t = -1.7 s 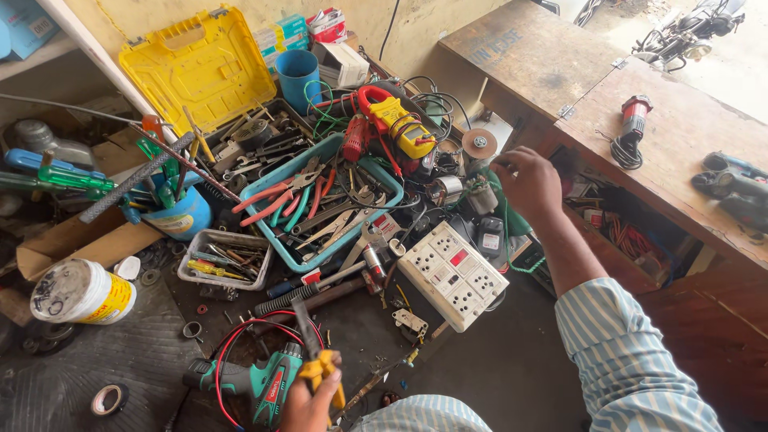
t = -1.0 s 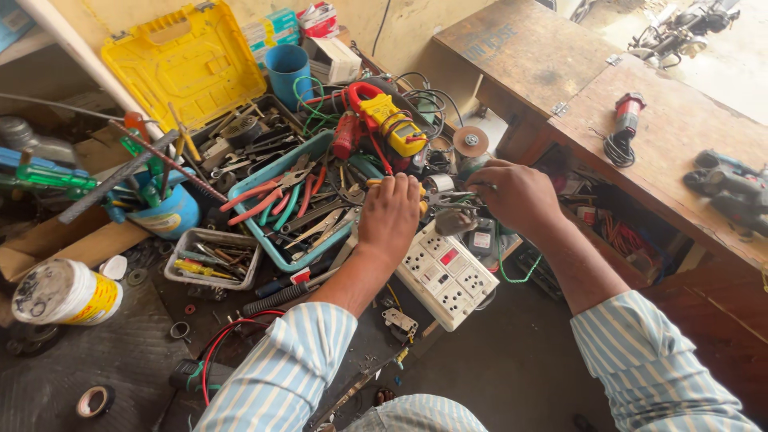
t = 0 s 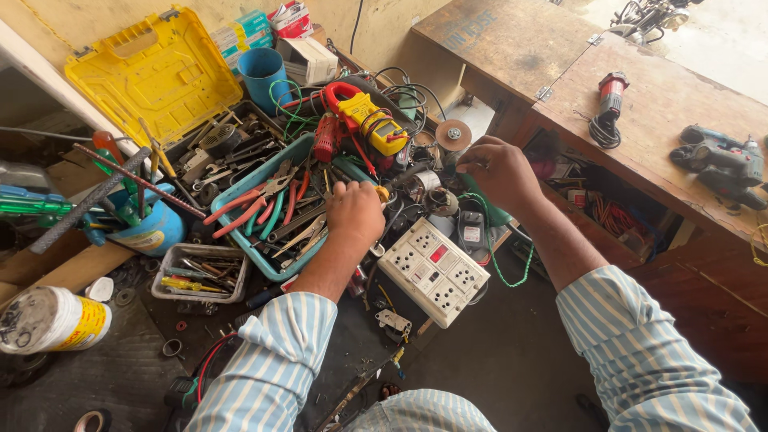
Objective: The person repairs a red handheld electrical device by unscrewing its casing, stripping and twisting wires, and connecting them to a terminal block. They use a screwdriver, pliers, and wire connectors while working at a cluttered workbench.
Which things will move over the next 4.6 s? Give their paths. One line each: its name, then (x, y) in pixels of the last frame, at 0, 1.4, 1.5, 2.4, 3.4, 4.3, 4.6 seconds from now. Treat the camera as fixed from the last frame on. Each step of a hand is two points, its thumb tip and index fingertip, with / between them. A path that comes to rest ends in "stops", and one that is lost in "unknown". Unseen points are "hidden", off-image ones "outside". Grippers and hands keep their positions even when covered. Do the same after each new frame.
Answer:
yellow-handled long-nose pliers: (384, 194) (449, 212) (442, 210) outside outside hidden hidden
left hand: (382, 202)/(367, 190) (465, 189)/(470, 208) (470, 190)/(465, 207) outside outside unknown
right hand: (456, 166)/(456, 160) (465, 173)/(466, 172) (475, 154)/(477, 158) outside/(248, 421) outside outside unknown

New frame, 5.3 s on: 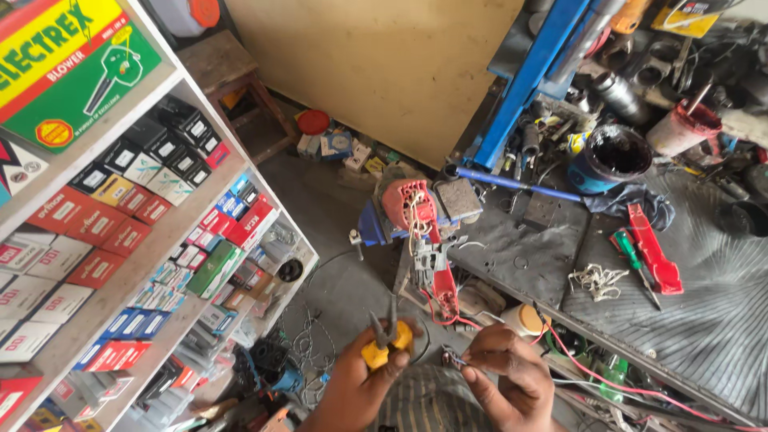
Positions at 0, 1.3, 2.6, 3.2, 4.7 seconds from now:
yellow-handled long-nose pliers: (386, 341) (418, 359) (581, 333) (582, 304) (533, 243)
small component with thin blue wire leads: (454, 358) hidden hidden hidden (601, 317)
left hand: (409, 354)/(410, 334) (404, 357)/(403, 327) (611, 341)/(592, 327) (608, 287)/(604, 305) (597, 320)/(596, 313)
right hand: (463, 372)/(469, 364) (443, 391)/(447, 367) (620, 331)/(625, 334) (647, 338)/(650, 339) (611, 325)/(595, 335)

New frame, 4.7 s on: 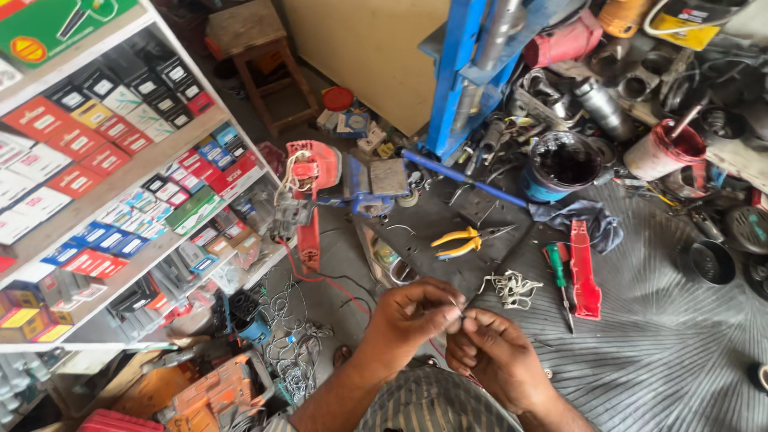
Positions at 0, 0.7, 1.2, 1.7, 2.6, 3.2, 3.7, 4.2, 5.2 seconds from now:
small component with thin blue wire leads: (461, 312) (413, 311) (503, 393) outside outside outside outside outside outside
left hand: (450, 312)/(454, 306) (397, 289)/(404, 283) (507, 416)/(516, 415) outside outside outside outside outside outside
right hand: (472, 323)/(455, 329) (416, 350)/(421, 340) outside outside outside outside outside outside outside

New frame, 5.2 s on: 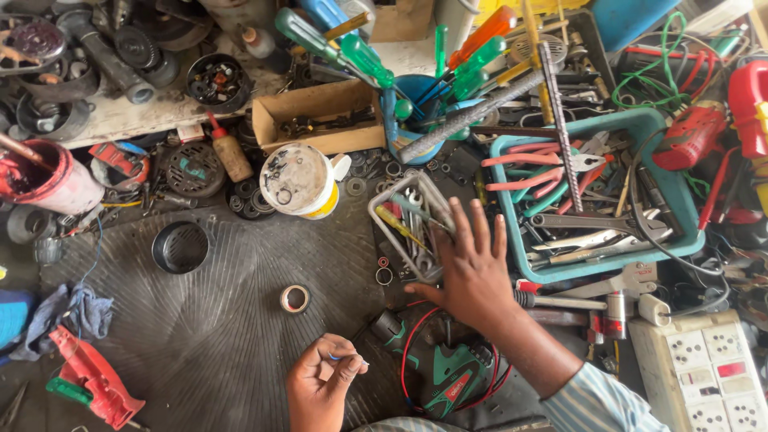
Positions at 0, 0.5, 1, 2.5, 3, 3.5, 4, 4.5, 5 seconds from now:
small component with thin blue wire leads: (343, 358) (346, 355) (342, 356) outside outside outside outside outside hidden
yellow tester screwdriver: (398, 227) (412, 206) (425, 211) (425, 211) (425, 211) (425, 211) (425, 211) (425, 211) hidden
left hand: (357, 360)/(350, 357) (361, 354)/(353, 356) (358, 355)/(349, 356) outside outside outside outside outside outside
right hand: (410, 290)/(428, 229) (415, 293)/(429, 229) (426, 289)/(432, 234) outside outside outside outside outside (345, 250)/(354, 231)

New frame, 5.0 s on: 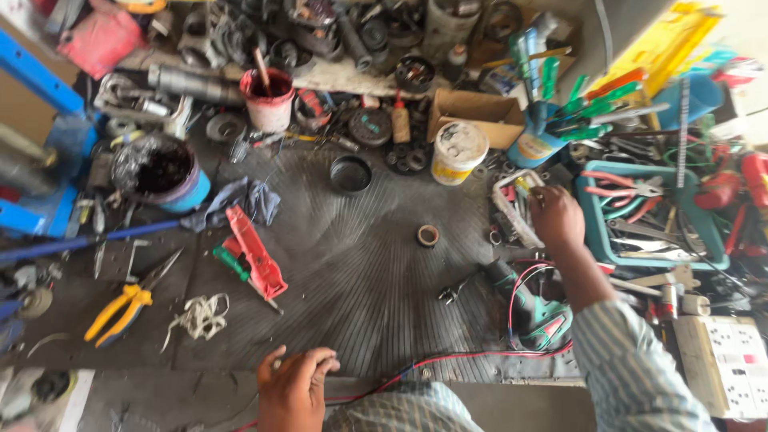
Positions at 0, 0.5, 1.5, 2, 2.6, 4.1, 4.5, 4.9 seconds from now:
yellow tester screwdriver: hidden hidden (286, 299) outside outside outside outside outside
left hand: (327, 361)/(328, 353) (276, 411)/(276, 405) outside/(200, 424) outside outside outside outside outside
right hand: (519, 183)/(527, 172) (494, 196)/(510, 185) (259, 310)/(246, 290) outside outside outside outside outside

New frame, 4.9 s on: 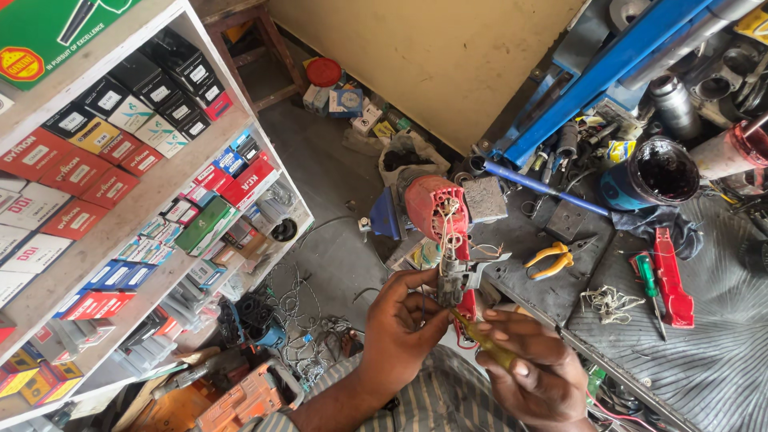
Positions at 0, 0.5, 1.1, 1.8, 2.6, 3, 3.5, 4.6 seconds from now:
yellow tester screwdriver: (487, 343) (496, 347) (499, 343) (512, 352) (493, 338) (496, 339) (496, 339) (504, 331)
left hand: (451, 316)/(438, 271) (453, 315)/(440, 270) (456, 314)/(442, 269) (458, 315)/(443, 272) (453, 309)/(440, 268) (455, 311)/(440, 268) (464, 326)/(434, 268) (464, 327)/(438, 276)
right hand: (480, 370)/(510, 366) (498, 394)/(523, 374) (495, 356)/(526, 357) (535, 378)/(524, 360) (510, 369)/(516, 350) (491, 370)/(510, 362) (502, 380)/(514, 361) (504, 364)/(515, 355)

